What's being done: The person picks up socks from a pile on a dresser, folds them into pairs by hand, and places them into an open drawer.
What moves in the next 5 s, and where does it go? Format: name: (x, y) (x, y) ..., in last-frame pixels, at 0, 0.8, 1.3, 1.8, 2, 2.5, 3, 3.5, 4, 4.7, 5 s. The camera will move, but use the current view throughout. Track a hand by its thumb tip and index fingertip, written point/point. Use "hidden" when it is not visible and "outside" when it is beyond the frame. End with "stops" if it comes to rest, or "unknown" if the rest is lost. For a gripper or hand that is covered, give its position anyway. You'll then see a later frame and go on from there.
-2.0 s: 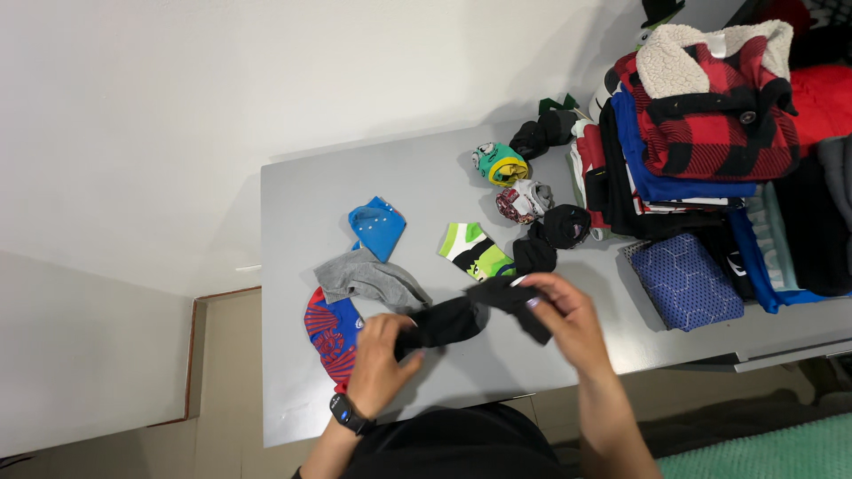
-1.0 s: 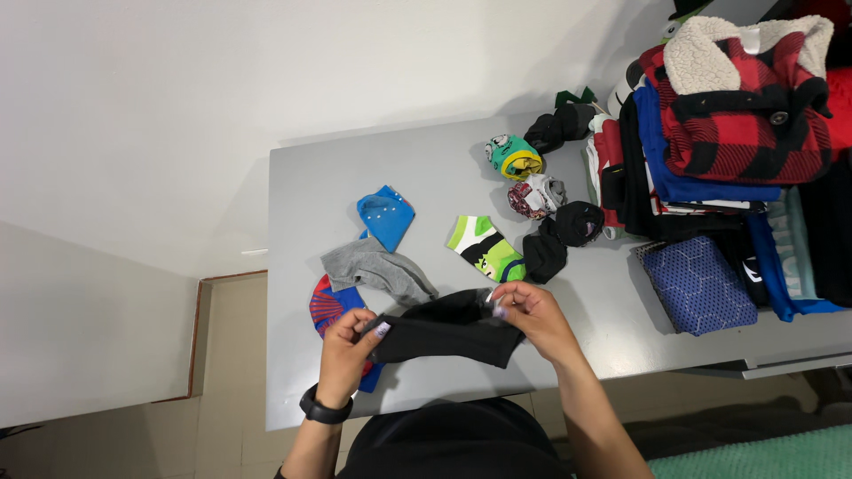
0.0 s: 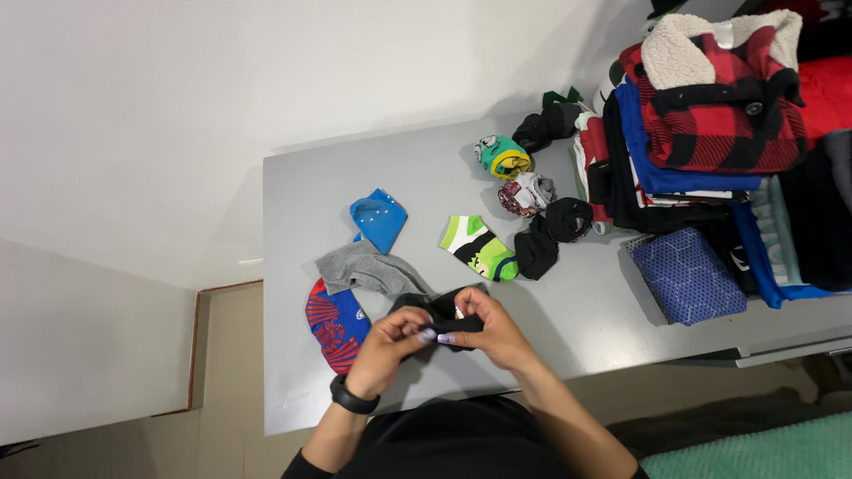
black ankle sock: (450, 330) (418, 321) (425, 330) (429, 338) (431, 336) (421, 314) (438, 321) (430, 319) (443, 315) (427, 339) (427, 377)
black sock with gray toe: (439, 303) (439, 303) (439, 303) (439, 303) (439, 303) (439, 303) (439, 303) (439, 303) (438, 303) (420, 308) (414, 363)
left hand: (432, 336)/(427, 328) (407, 321)/(410, 307) (424, 321)/(410, 311) (424, 342)/(434, 330) (412, 352)/(426, 337) (427, 368)/(435, 318) (403, 354)/(385, 354) (384, 339)/(379, 313) (420, 371)/(420, 345) (414, 331)/(418, 334) (429, 339)/(426, 335)
right hand: (443, 333)/(461, 315) (434, 332)/(433, 317) (434, 347)/(428, 327) (438, 308)/(431, 316) (438, 300)/(441, 308) (481, 286)/(443, 285) (487, 291)/(491, 289) (430, 331)/(440, 312) (425, 344)/(422, 321) (449, 332)/(442, 330) (446, 378)/(432, 359)

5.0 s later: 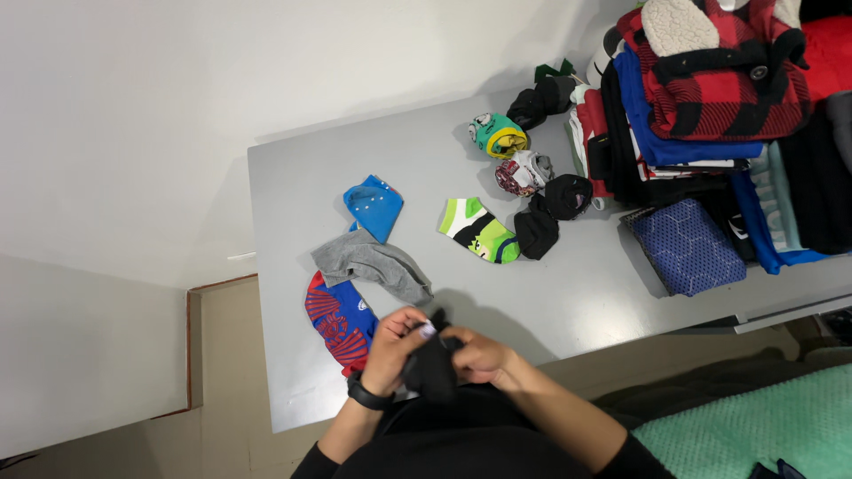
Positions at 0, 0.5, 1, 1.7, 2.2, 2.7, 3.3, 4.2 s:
black ankle sock: (431, 365) (446, 370) (430, 339) (446, 363) (477, 345) (516, 329) (700, 345) (785, 389)
black sock with gray toe: (431, 359) (449, 369) (436, 338) (444, 363) (473, 346) (531, 331) (784, 347) outside
light gray sock: (369, 261) (369, 261) (369, 261) (369, 261) (366, 236) (361, 219) (361, 219) hidden
gray dresser drawer: (795, 314) (795, 314) (795, 314) (795, 314) (795, 314) (795, 314) (795, 314) outside
left hand: (433, 327)/(429, 323) (437, 339)/(431, 343) (419, 336)/(423, 313) (409, 318)/(411, 282) (346, 212)/(359, 217) (458, 298)/(454, 264) (714, 350)/(703, 319) (803, 400)/(788, 367)
right hand: (450, 364)/(435, 346) (478, 377)/(440, 355) (446, 347)/(442, 311) (454, 370)/(456, 346) (493, 344)/(489, 330) (546, 336)/(549, 318) (754, 346)/(761, 325) (758, 372)/(747, 360)

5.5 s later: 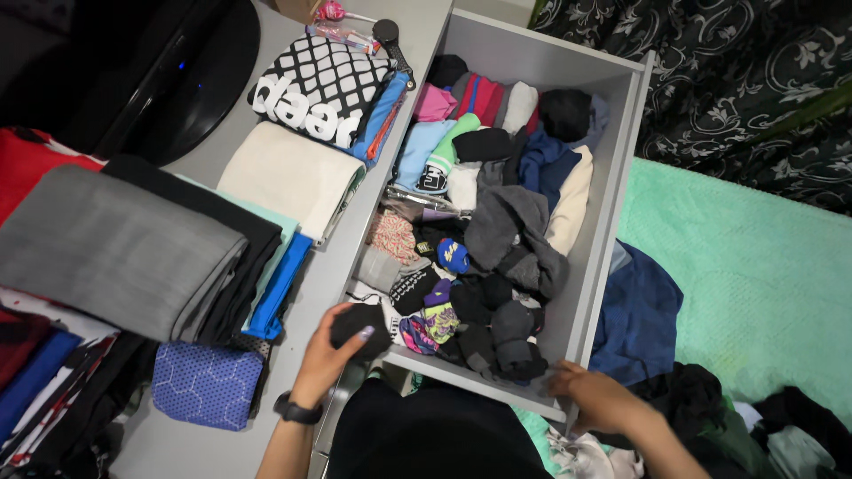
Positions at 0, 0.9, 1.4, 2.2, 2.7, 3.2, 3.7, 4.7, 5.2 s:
black ankle sock: (361, 331) (359, 343) (347, 340) (406, 319) (405, 328) stops
black sock with gray toe: (361, 331) (359, 343) (347, 340) (406, 319) (405, 328) hidden hidden hidden (404, 323)
gray dresser drawer: (513, 220) (490, 217) stops
dark gray sock: (510, 229) (490, 220) (441, 249) (360, 327) stops
black sock roll with pink logo: (56, 470) (56, 470) (56, 470) (56, 470) (56, 470) (56, 470) (56, 470) (297, 462) (486, 361)
left hand: (366, 333)/(355, 306) (351, 328)/(354, 319) (338, 328)/(343, 316) (396, 315)/(390, 287) (384, 336)/(381, 310) (273, 410)/(272, 387) outside (307, 471)/(290, 422) (472, 376)/(475, 333)
right hand: (579, 428)/(546, 389) (467, 248)/(491, 208) (450, 266)/(449, 239) (434, 328)/(424, 293) (455, 305)/(442, 273) (421, 308)/(408, 292) outside outside/(308, 423) (493, 365)/(502, 360)

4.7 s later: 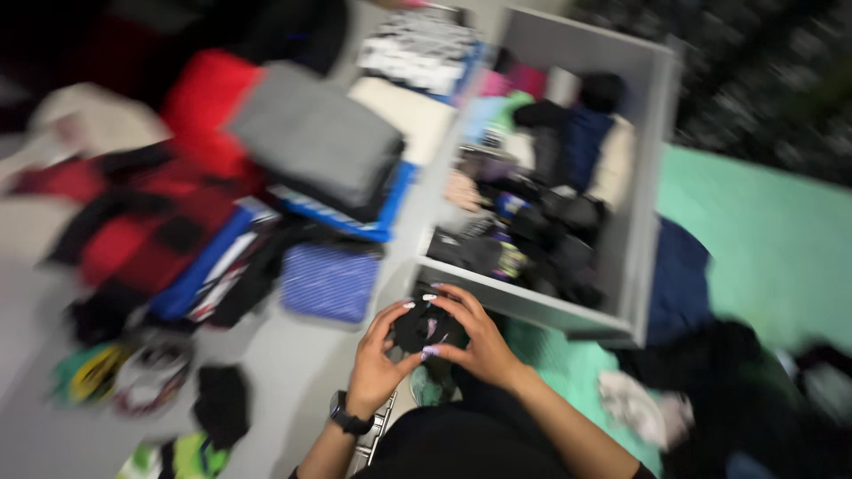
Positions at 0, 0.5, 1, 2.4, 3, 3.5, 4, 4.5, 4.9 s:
black sock roll with pink logo: (429, 329) (576, 263) (548, 204) hidden hidden hidden hidden hidden hidden
flat black ankle sock: (222, 402) hidden hidden (260, 405) (283, 420) (294, 360) (297, 411) outside outside
left hand: (427, 350)/(410, 308) (557, 283)/(558, 246) (554, 252)/(547, 224) (267, 433)/(251, 427) (290, 478)/(250, 446) (249, 468)/(216, 474) (287, 441)/(266, 434) outside outside
right hand: (430, 347)/(432, 302) (573, 276)/(583, 269) (540, 211)/(546, 200) (272, 416)/(246, 384) (278, 371)/(280, 373) (302, 356)/(293, 332) (313, 427)/(284, 389) outside (266, 425)/(234, 403)

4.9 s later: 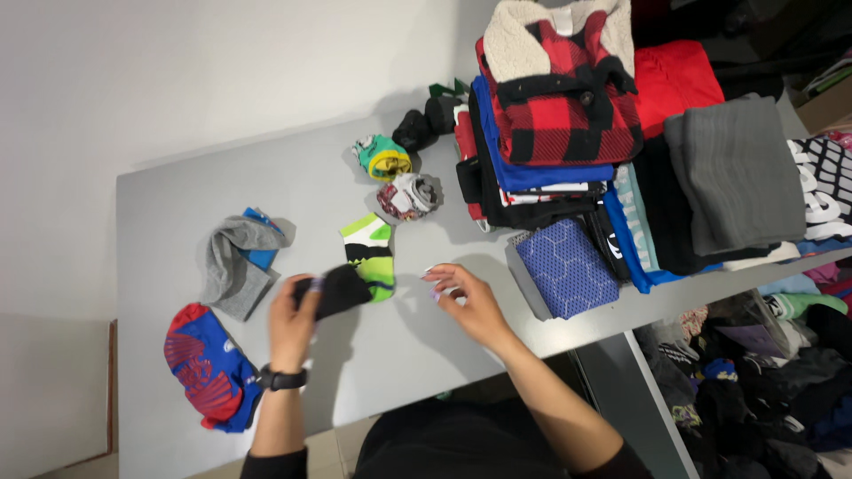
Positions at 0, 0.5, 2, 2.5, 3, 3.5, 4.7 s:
flat black ankle sock: (333, 290) (306, 292) stops
white and maroon sock roll: (409, 196) (403, 206) outside outside hidden hidden outside
teal and yellow sock roll: (382, 157) (382, 157) (382, 157) (382, 157) (382, 157) (382, 157) (601, 355)
left hand: (326, 292)/(326, 280) (392, 232)/(382, 205) outside (721, 476)/(746, 473) (603, 352)/(622, 344) (385, 199)/(375, 175) (571, 366)/(564, 300)
right hand: (433, 301)/(432, 266) (417, 230)/(424, 206) outside outside (601, 377)/(601, 343) (420, 244)/(419, 212) (598, 355)/(611, 346)

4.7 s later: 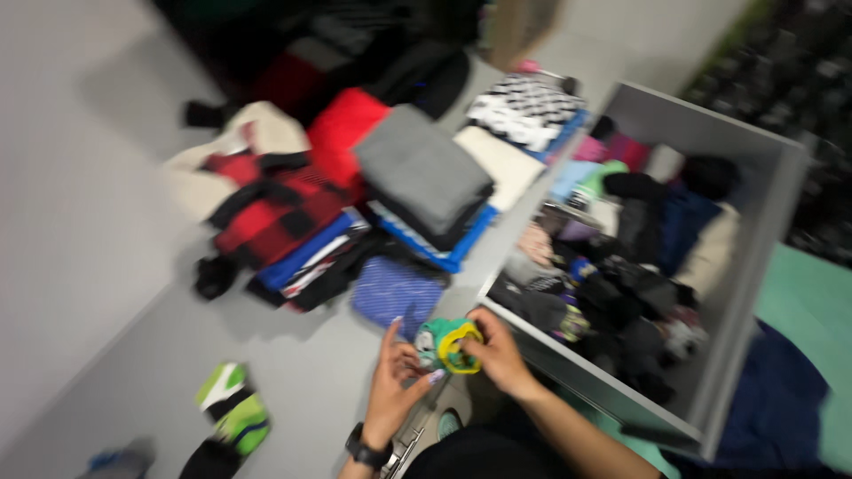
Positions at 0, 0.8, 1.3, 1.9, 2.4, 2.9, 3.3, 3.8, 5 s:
teal and yellow sock roll: (450, 345) (566, 278) stops
small black sock roll: (213, 275) (213, 275) (213, 275) (213, 275) (210, 266) (246, 344) (407, 348) (583, 318) hidden
left hand: (435, 371)/(401, 322) (558, 302)/(556, 272) (539, 331)/(536, 297) (354, 382)/(349, 363) (233, 280)/(194, 254) (256, 352)/(234, 329) (407, 366)/(397, 328) (581, 327)/(588, 296) (516, 304)/(516, 280)
right hand: (458, 341)/(461, 328) (564, 313)/(569, 281) (563, 330)/(560, 297) (385, 389)/(361, 363) (274, 378)/(257, 343) (277, 359)/(273, 320) (419, 352)/(418, 329) (587, 328)/(597, 306) (518, 284)/(510, 272)

